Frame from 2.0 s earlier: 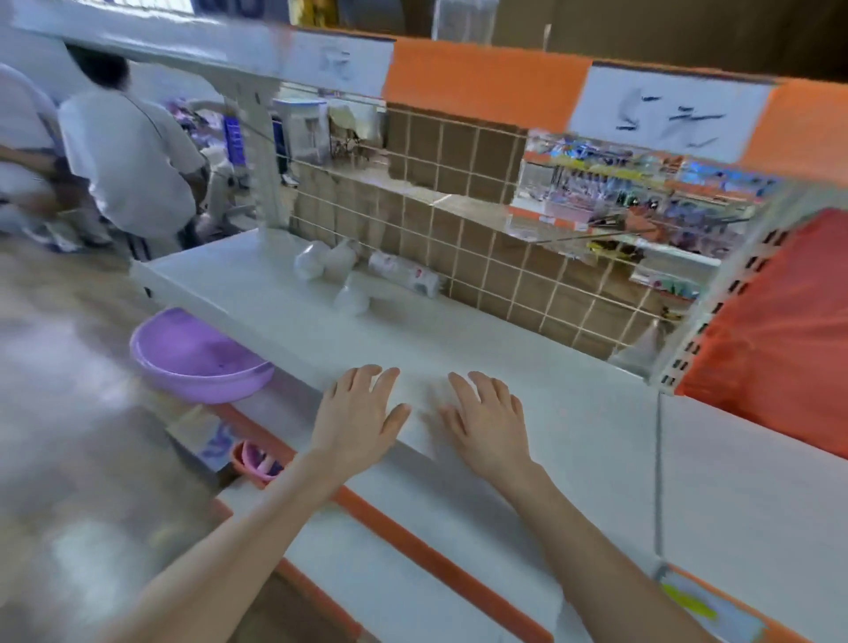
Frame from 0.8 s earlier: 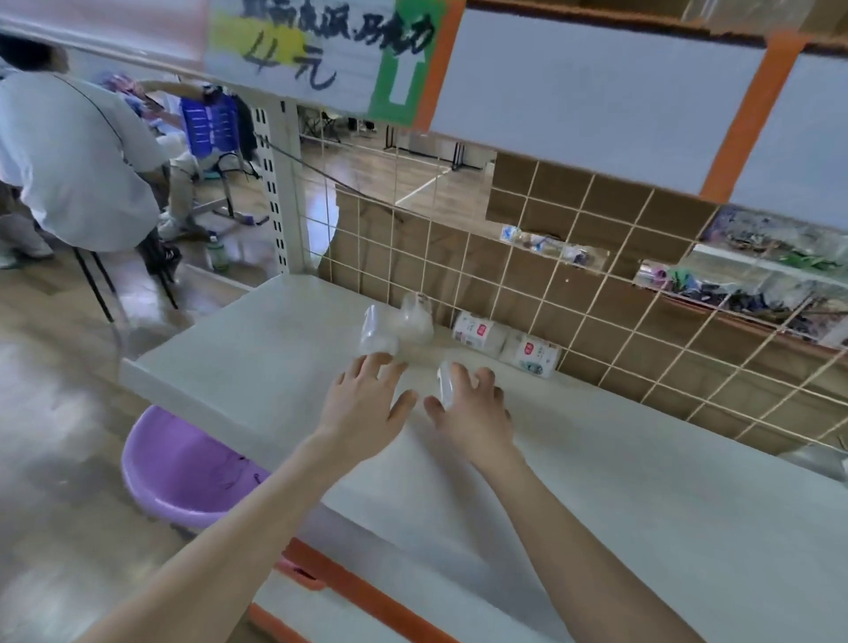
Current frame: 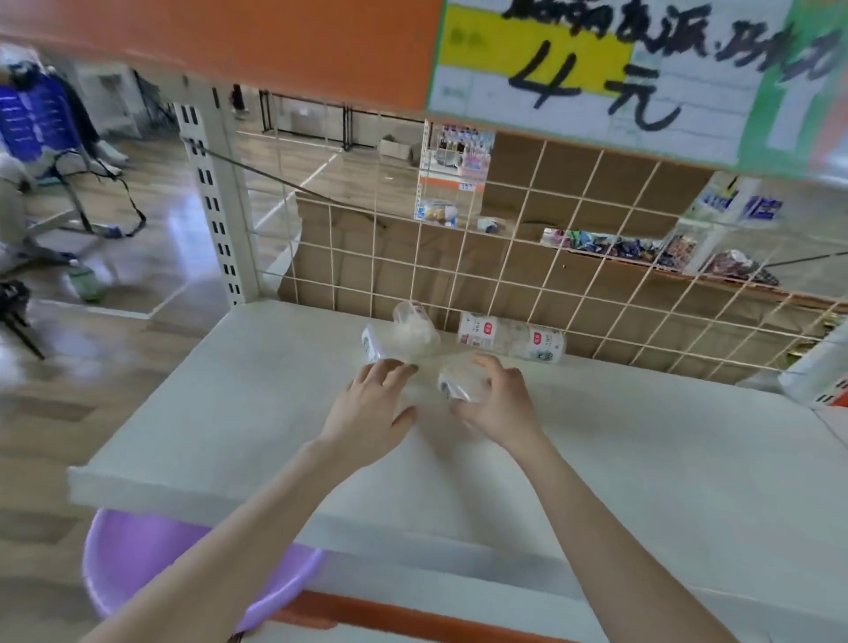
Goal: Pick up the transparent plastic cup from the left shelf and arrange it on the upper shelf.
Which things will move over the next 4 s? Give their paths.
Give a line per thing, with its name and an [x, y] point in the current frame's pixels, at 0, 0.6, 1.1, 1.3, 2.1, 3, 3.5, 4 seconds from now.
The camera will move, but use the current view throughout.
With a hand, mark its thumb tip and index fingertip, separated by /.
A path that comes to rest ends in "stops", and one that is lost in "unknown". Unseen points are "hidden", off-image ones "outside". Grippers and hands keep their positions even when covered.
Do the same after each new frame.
clear plastic cup with label: [464, 379] [439, 386] [469, 409] [471, 412] [431, 425] [455, 411] [463, 413] [594, 492]
clear plastic cup with label: [384, 343] [384, 343] [384, 343] [395, 359] [399, 344] [393, 399] [394, 411] [467, 438]
left hand: [418, 399]/[415, 354] [436, 413]/[436, 370] [401, 397]/[404, 364] [393, 378]/[385, 328] [376, 319]/[394, 342] [397, 417]/[381, 357] [396, 434]/[379, 364] [490, 469]/[461, 388]
right hand: [449, 400]/[467, 355] [453, 376]/[459, 349] [445, 401]/[485, 364] [455, 417]/[490, 375] [402, 353]/[421, 316] [459, 393]/[487, 361] [448, 414]/[478, 376] [569, 494]/[595, 440]

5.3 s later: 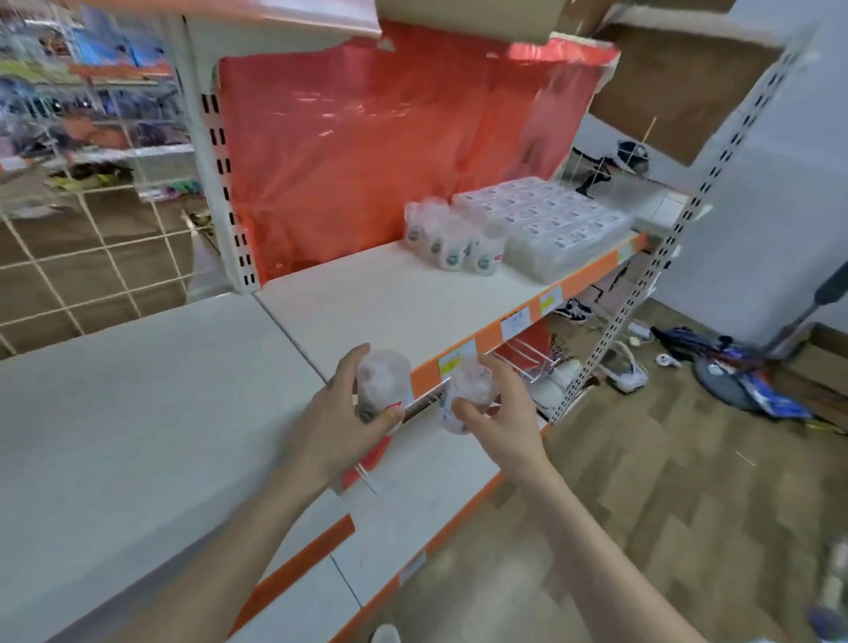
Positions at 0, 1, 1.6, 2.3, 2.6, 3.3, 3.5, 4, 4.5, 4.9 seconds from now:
clear plastic cup with label: [468, 394] [526, 276] [518, 263] [525, 259] [524, 259] [525, 258] [527, 257] stops
clear plastic cup with label: [383, 387] [457, 300] [456, 300] [454, 299] [457, 298] [451, 300] [452, 300] [472, 281] [472, 258] [470, 256]
left hand: [398, 406]/[368, 341] [468, 316]/[429, 271] [464, 320]/[425, 266] [467, 320]/[427, 269] [474, 318]/[427, 271] [465, 320]/[426, 273] [468, 318]/[427, 275] [485, 298]/[459, 277] [485, 274]/[463, 265] [485, 268]/[454, 262]
right hand: [456, 399]/[469, 355] [516, 286]/[522, 254] [505, 282]/[510, 244] [505, 281]/[511, 250] [509, 278]/[513, 245] stops

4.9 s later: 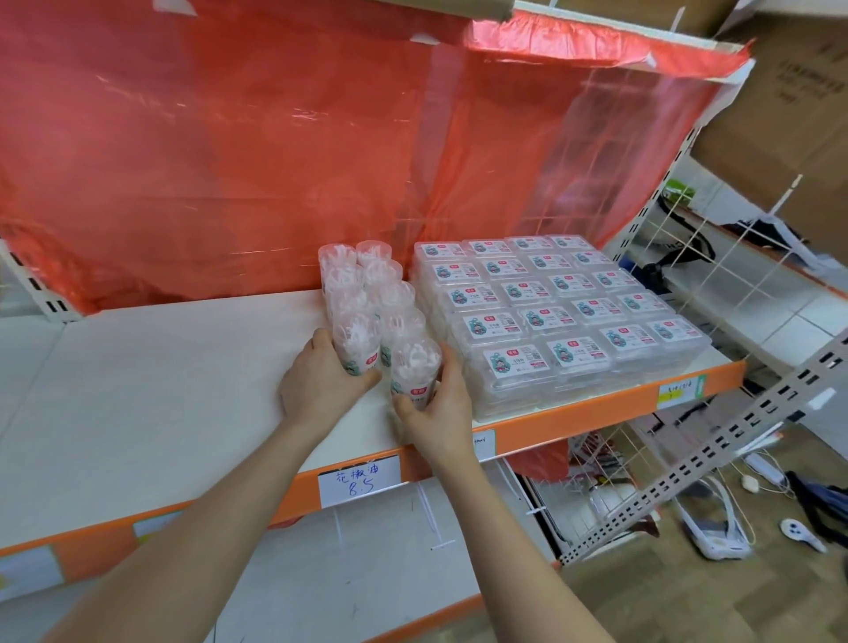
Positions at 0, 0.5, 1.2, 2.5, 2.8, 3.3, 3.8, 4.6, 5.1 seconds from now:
left hand: [379, 367]/[333, 346] [383, 369]/[337, 343] [344, 386]/[315, 333] outside outside unknown
right hand: [395, 395]/[431, 348] [396, 396]/[430, 345] [399, 389]/[441, 339] outside outside outside outside outside outside

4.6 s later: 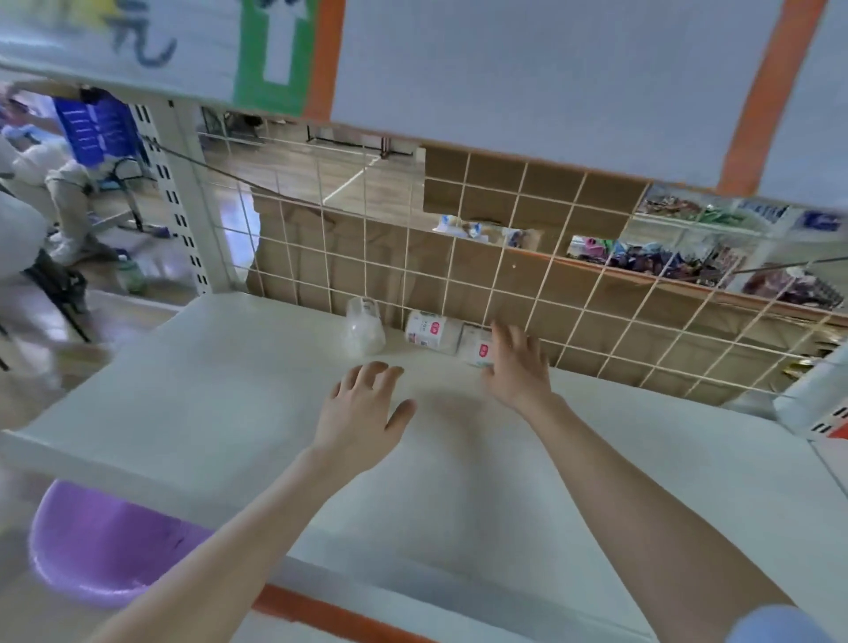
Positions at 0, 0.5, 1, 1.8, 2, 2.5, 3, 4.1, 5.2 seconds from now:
clear plastic cup with label: [480, 347] [475, 375] [476, 380] [458, 405] [476, 417] [545, 452] [803, 572] outside outside
left hand: [414, 400]/[399, 365] [431, 413]/[430, 379] [459, 398]/[454, 371] [466, 436]/[447, 383] [483, 448]/[462, 388] [505, 450]/[498, 405] [713, 548]/[671, 486] outside outside
right hand: [485, 364]/[495, 322] [479, 389]/[502, 368] [473, 397]/[491, 385] [467, 401]/[483, 374] [456, 416]/[487, 375] [529, 447]/[555, 406] [787, 565]/[825, 514] outside outside

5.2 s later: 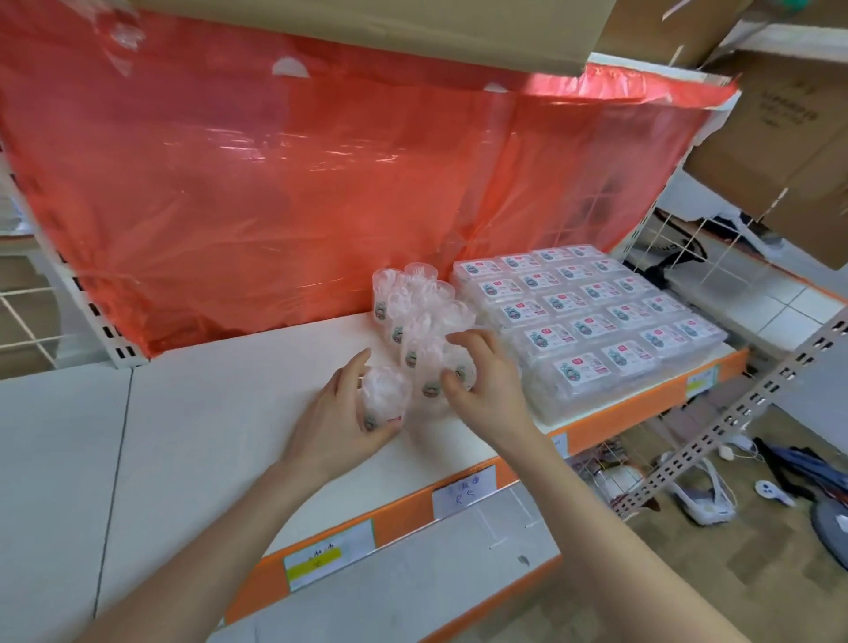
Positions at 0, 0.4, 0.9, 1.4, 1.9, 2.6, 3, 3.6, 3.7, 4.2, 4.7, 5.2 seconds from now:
clear plastic cup with label: [462, 367] [486, 386] [468, 406] [381, 366] [355, 328] [347, 295] [351, 298] [349, 299] [350, 298] [351, 291] stops
clear plastic cup with label: [384, 399] [397, 396] [375, 400] [295, 390] [294, 357] [301, 351] [302, 353] [303, 351] [303, 351] [301, 352] [335, 335] [361, 318]
left hand: [404, 421]/[366, 346] [417, 414]/[377, 347] [387, 413]/[349, 355] [315, 403]/[280, 354] [312, 372]/[284, 322] [315, 364]/[303, 321] [316, 364]/[302, 322] [317, 364]/[302, 323] [317, 365]/[302, 323] [315, 365]/[302, 322] [340, 357]/[329, 306] [368, 342]/[345, 288]
right hand: [443, 370]/[443, 339] [478, 384]/[488, 338] [453, 392]/[452, 345] [370, 354]/[367, 318] [354, 324]/[344, 291] [352, 284]/[341, 261] [354, 295]/[345, 274] [349, 289]/[351, 277] [350, 290]/[351, 275] [377, 273]/[373, 269] [394, 285]/[392, 279] [394, 280]/[389, 275]

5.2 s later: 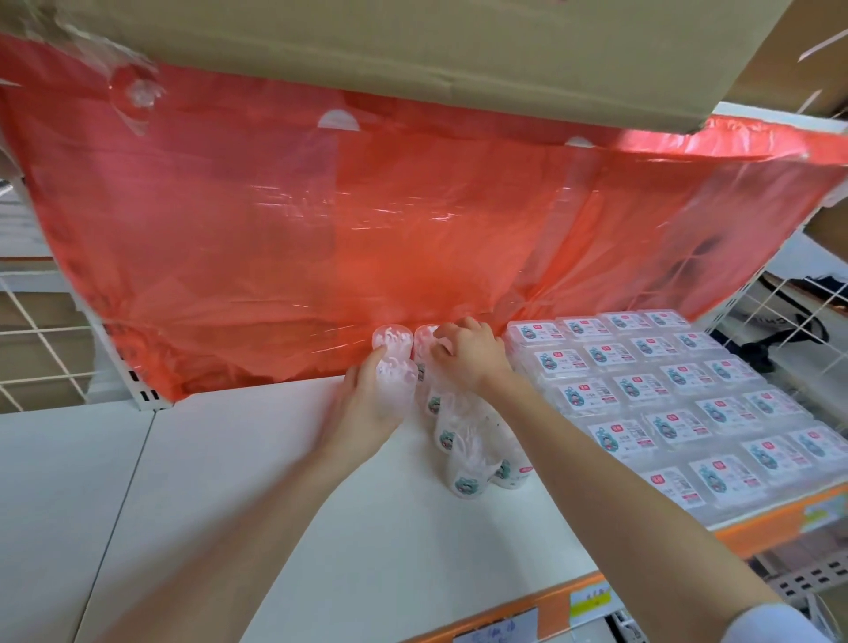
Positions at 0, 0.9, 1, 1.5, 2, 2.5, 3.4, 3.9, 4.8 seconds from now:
clear plastic cup with label: [395, 386] [399, 387] [400, 388] [396, 399] [391, 412] hidden hidden hidden hidden
left hand: [401, 410]/[382, 346] [377, 426]/[359, 369] [375, 427]/[361, 380] [337, 462]/[321, 448] outside unknown
right hand: [437, 342]/[433, 333] [400, 380]/[390, 347] [400, 381]/[391, 350] [377, 366]/[376, 337] [34, 591]/[39, 557] outside outside outside outside

